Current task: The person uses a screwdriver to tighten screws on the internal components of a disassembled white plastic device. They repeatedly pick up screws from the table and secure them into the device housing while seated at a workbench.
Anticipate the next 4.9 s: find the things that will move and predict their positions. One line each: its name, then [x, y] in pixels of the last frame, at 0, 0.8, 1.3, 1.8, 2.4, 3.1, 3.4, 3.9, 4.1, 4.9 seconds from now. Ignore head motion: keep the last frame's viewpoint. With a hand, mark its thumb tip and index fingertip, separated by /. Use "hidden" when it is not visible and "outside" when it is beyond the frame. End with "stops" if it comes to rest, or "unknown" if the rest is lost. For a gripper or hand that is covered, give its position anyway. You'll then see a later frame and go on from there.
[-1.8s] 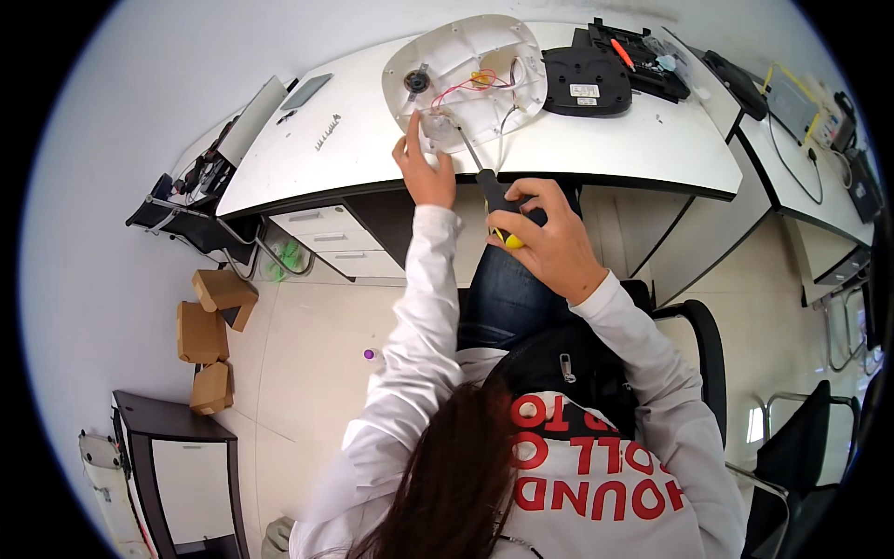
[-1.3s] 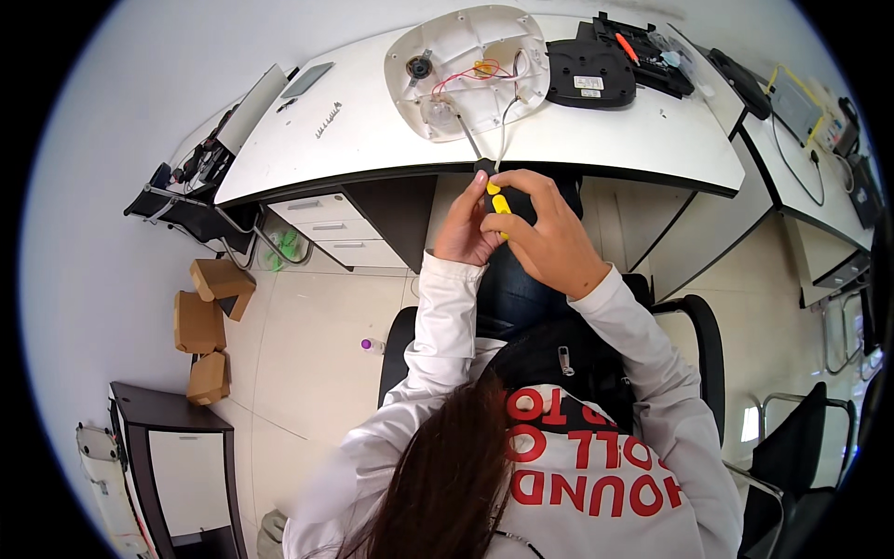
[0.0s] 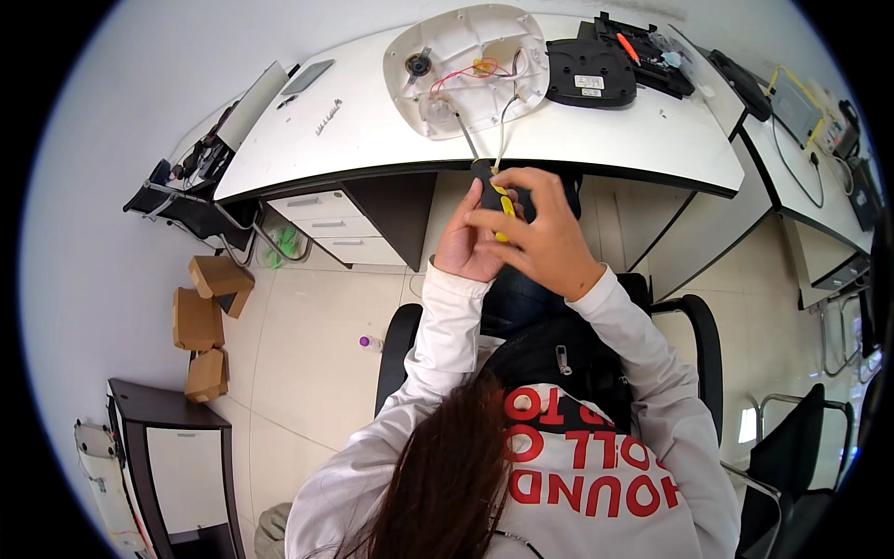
left hand: [472, 189]/[506, 181] [468, 193]/[499, 172] [469, 188]/[498, 173] [465, 189]/[495, 172] [465, 188]/[494, 171] [466, 193]/[465, 174] [492, 223]/[493, 208] [512, 239]/[503, 216] [512, 238]/[504, 213] [513, 236]/[508, 208]
right hand: [500, 236]/[488, 215] [495, 244]/[486, 230] [499, 242]/[482, 227] [496, 245]/[492, 194] [518, 219]/[508, 172] [493, 230]/[475, 214] [508, 221]/[486, 205] [510, 219]/[490, 198] [509, 220]/[493, 195] [510, 217]/[496, 195]

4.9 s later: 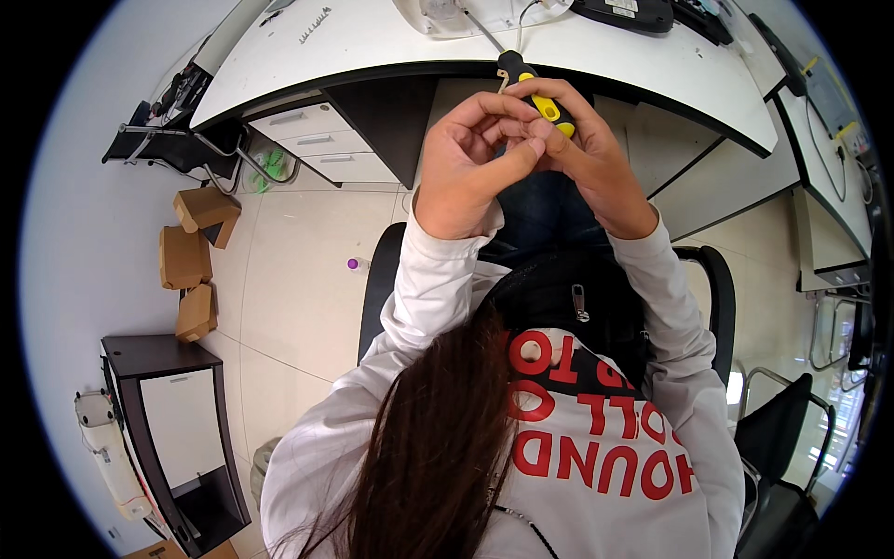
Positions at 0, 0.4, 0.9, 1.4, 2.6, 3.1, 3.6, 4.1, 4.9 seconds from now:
black and yellow screwdriver: [513, 66] [513, 66] [514, 66] [516, 65] [516, 65] [520, 64] [527, 64] [532, 69] [510, 58]
white plastic device housing with wires: [482, 7] [482, 7] [482, 7] [482, 7] [482, 7] [482, 7] [482, 7] [482, 7] outside
left hand: [536, 145]/[530, 111] [535, 143]/[528, 116] [535, 141]/[525, 119] [537, 140]/[533, 110] [539, 138]/[538, 115] [462, 94]/[482, 93] [368, 183]/[366, 152] [433, 80]/[419, 68] [458, 30]/[386, 7]
right hand: [534, 121]/[515, 95] [534, 123]/[515, 95] [534, 125]/[515, 93] [542, 118]/[520, 92] [543, 122]/[525, 89] [582, 87]/[536, 86] [596, 85]/[552, 75] [564, 115]/[572, 88] [552, 122]/[539, 78]

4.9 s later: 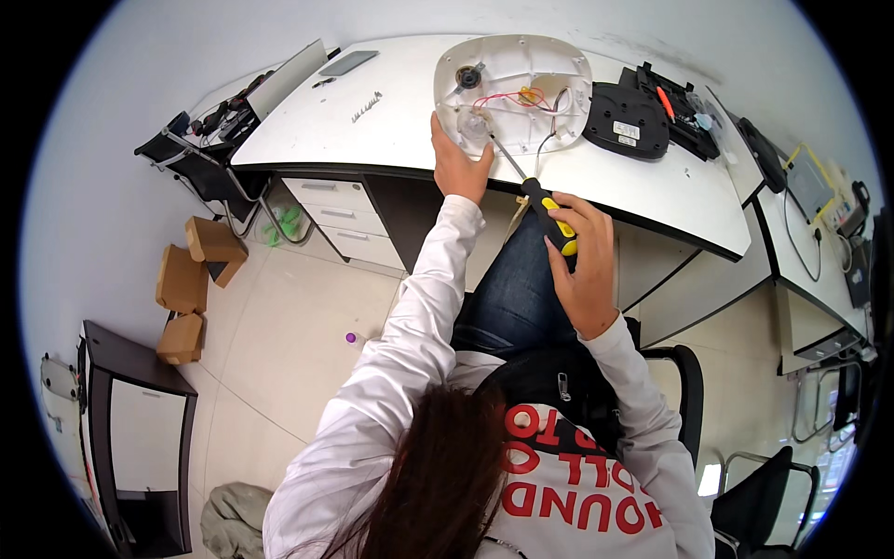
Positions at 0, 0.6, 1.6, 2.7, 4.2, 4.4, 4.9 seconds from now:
black and yellow screwdriver: [534, 190] [537, 193] [592, 188] [558, 204] [556, 190] [552, 183] [554, 176]
white plastic device housing with wires: [513, 95] [511, 94] [511, 94] [511, 94] [511, 94] [520, 98] [531, 99]
left hand: [490, 146]/[435, 113] [485, 139]/[493, 128] [493, 129]/[490, 121] [378, 139]/[377, 134] [432, 126]/[419, 99] [477, 121]/[462, 109] [495, 127]/[479, 117]
right hand: [557, 244]/[554, 211] [547, 247]/[550, 227] [615, 237]/[620, 219] [594, 242]/[597, 219] [588, 240]/[594, 225] [585, 233]/[591, 216] [583, 225]/[586, 210]

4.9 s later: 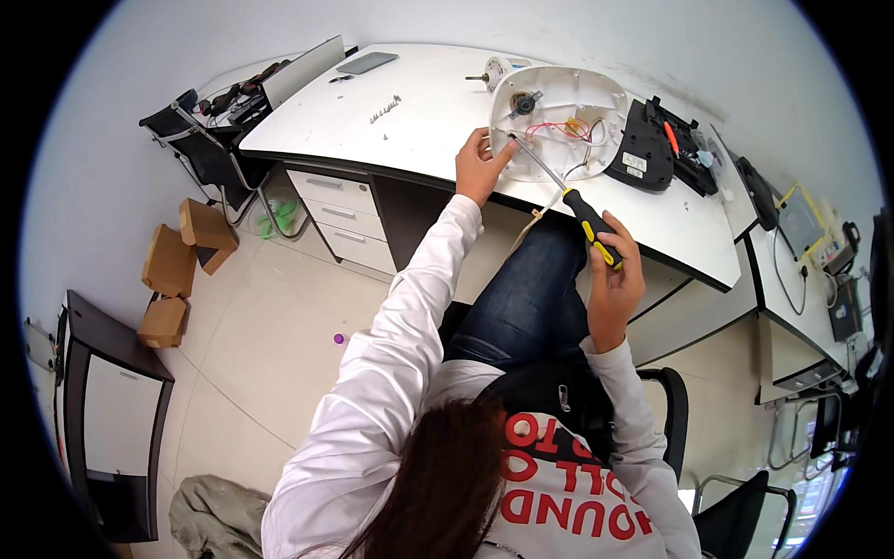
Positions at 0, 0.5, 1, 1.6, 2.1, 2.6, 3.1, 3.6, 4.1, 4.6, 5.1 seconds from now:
black and yellow screwdriver: [573, 200] [557, 205] [543, 212] [542, 214] [551, 194] [551, 194] [544, 191] [551, 191] [541, 197] [543, 188] [544, 196]
right hand: [595, 249]/[600, 235] [576, 266]/[568, 259] [563, 281]/[552, 275] [556, 280]/[551, 280] [550, 244]/[564, 229] [552, 238]/[568, 209] [554, 246]/[562, 219] [555, 244]/[556, 224] [540, 255]/[537, 213] [553, 246]/[539, 221] [543, 246]/[539, 205]

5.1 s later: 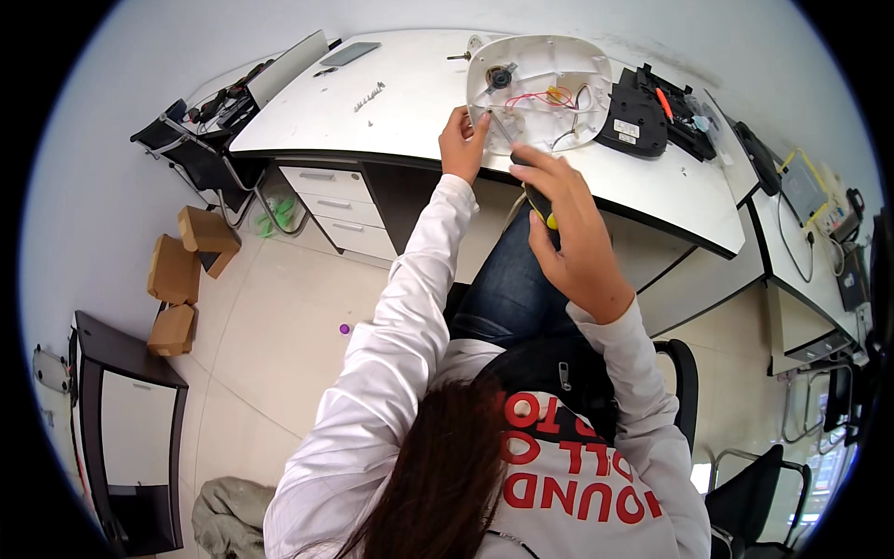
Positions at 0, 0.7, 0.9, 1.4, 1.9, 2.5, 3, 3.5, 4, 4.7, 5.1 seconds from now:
black and yellow screwdriver: [521, 164] [530, 150] [527, 145] [528, 149] [524, 153] [531, 151] [528, 153] [519, 160] [526, 155] [527, 150] [534, 153]
right hand: [526, 216]/[515, 173] [548, 199]/[543, 166] [542, 198]/[538, 166] [538, 201]/[536, 171] [541, 201]/[539, 175] [545, 206]/[539, 181] [560, 209]/[528, 188] [538, 224]/[530, 205] [538, 209]/[544, 185] [562, 201]/[539, 169] [570, 204]/[554, 171]

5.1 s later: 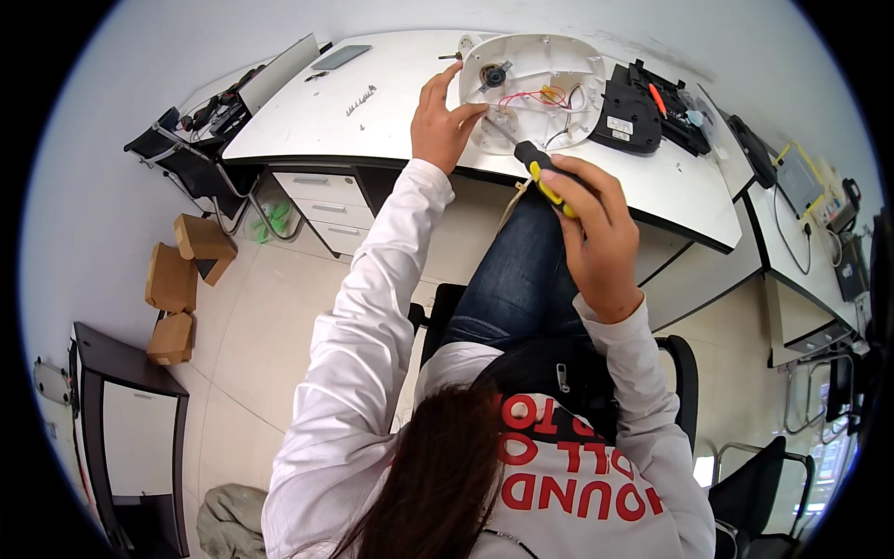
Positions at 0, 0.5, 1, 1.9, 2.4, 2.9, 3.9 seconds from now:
black and yellow screwdriver: [528, 154] [553, 168] [571, 172] [571, 175] [580, 175] [587, 172] [619, 161]
right hand: [565, 204]/[548, 172] [593, 201]/[604, 167] [610, 200]/[627, 166] [607, 201]/[626, 169] [612, 200]/[633, 169] [622, 193]/[646, 164] [656, 187]/[685, 161]

